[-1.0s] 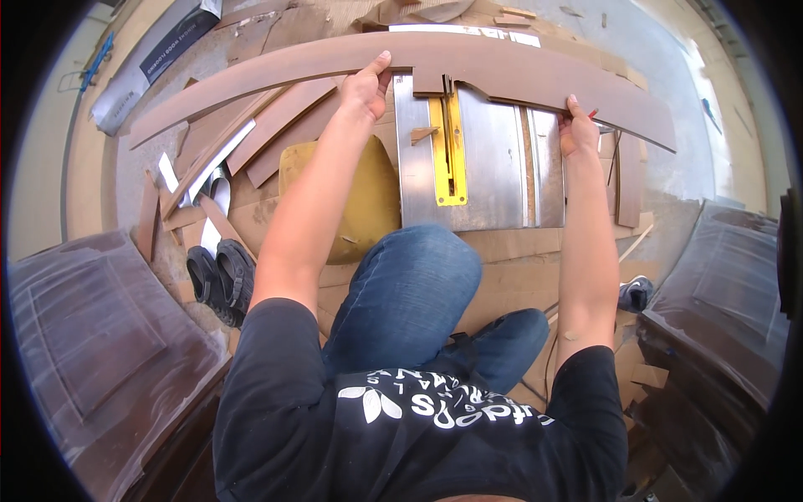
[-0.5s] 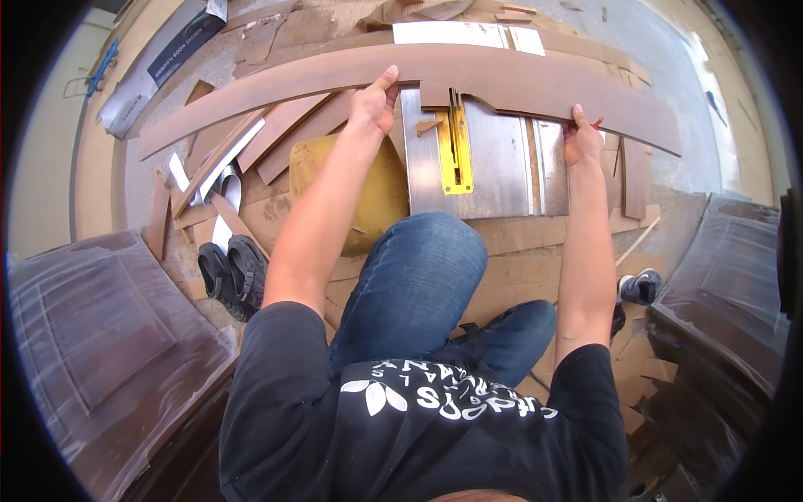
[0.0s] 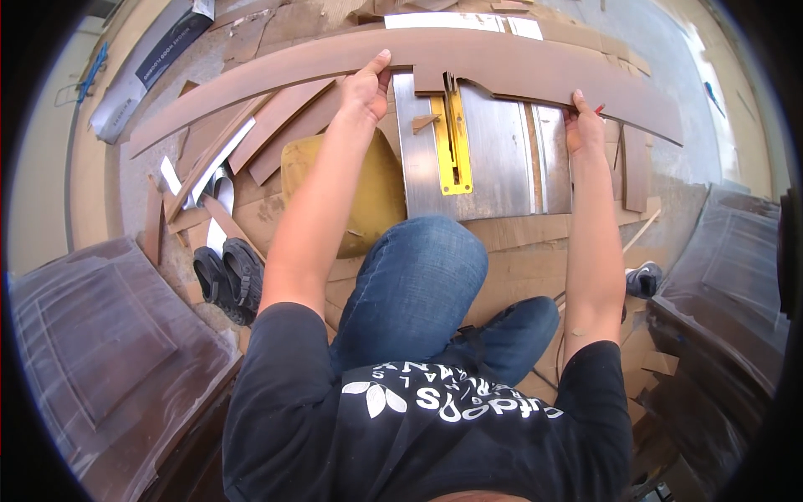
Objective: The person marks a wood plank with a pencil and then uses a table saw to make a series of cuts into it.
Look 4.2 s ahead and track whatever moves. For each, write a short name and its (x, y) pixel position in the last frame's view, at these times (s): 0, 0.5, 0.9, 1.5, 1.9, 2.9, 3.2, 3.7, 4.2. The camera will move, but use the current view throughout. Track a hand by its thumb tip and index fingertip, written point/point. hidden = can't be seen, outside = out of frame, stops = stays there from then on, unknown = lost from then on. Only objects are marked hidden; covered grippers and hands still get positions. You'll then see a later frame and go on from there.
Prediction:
long brown notched wood plank: (439, 49) (441, 49) (445, 62) (441, 39) (441, 45) (447, 70) (445, 46) (452, 57) (448, 68)
red pencil: (598, 109) (599, 111) (601, 124) (597, 102) (595, 103) (603, 131) (598, 106) (603, 121) (603, 131)
left hand: (388, 53)/(377, 50) (388, 54)/(379, 51) (389, 71)/(379, 66) (384, 46)/(375, 44) (380, 50)/(373, 49) (383, 80)/(374, 75) (383, 51)/(376, 49) (388, 61)/(381, 59) (388, 71)/(379, 66)
right hand: (577, 92)/(578, 92) (577, 93)/(579, 95) (581, 107)/(583, 107) (571, 87)/(573, 87) (573, 87)/(574, 89) (581, 113)/(583, 110) (575, 90)/(575, 90) (579, 102)/(580, 102) (582, 111)/(582, 110)

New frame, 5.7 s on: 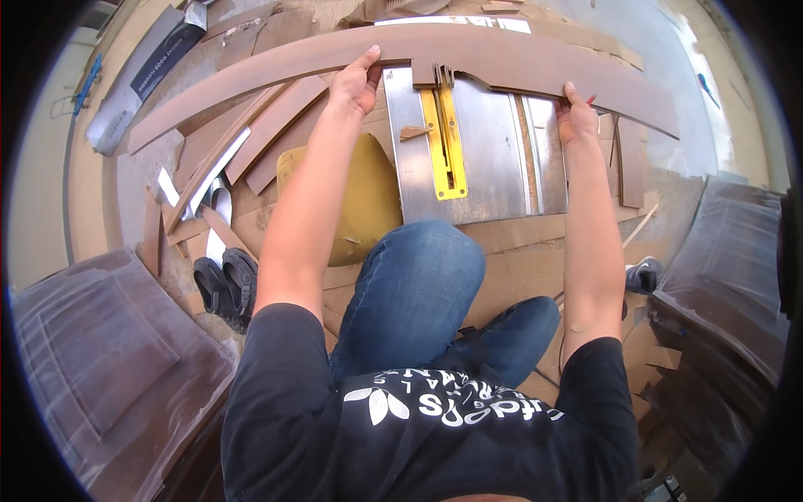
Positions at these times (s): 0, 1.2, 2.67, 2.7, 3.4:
long brown notched wood plank: (435, 44) (446, 76) (448, 76) (449, 77) (450, 58)
red pencil: (590, 100) (598, 135) (597, 130) (597, 131) (594, 114)
left hand: (381, 52)/(372, 49) (385, 84)/(380, 80) (375, 88)/(370, 84) (376, 90)/(371, 85) (379, 67)/(372, 64)
right hand: (569, 87)/(569, 88) (575, 118)/(579, 116) (572, 116)/(574, 114) (573, 117)/(575, 116) (570, 98)/(573, 98)

